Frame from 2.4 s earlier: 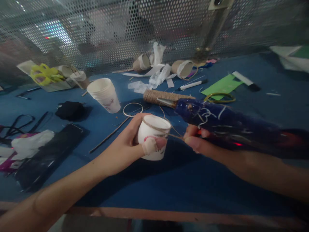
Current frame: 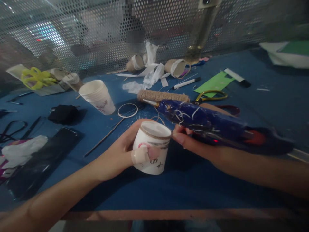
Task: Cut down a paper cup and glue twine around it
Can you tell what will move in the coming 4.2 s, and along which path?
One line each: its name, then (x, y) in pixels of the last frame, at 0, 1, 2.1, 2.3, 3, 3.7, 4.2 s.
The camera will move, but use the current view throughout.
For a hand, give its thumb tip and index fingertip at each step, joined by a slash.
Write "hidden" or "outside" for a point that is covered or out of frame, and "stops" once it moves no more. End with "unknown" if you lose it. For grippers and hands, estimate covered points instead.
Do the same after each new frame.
cut-down white paper cup: (152, 148) (155, 145) (153, 145) (153, 144) (154, 145) (153, 143) (144, 134)
blue hot glue gun: (212, 125) (207, 123) (204, 122) (203, 121) (203, 121) (209, 123) (224, 116)
jute twine strand: (171, 135) (172, 134) (169, 136) (169, 137) (170, 135) (170, 134) (166, 128)
left hand: (157, 149)/(162, 131) (162, 149)/(163, 129) (164, 151)/(157, 128) (163, 153)/(157, 127) (167, 153)/(158, 128) (163, 158)/(155, 127) (142, 132)/(151, 116)
right hand: (172, 131)/(179, 135) (168, 136)/(179, 130) (165, 137)/(175, 134) (165, 138)/(174, 135) (171, 134)/(174, 132) (170, 138)/(179, 133) (183, 126)/(185, 123)

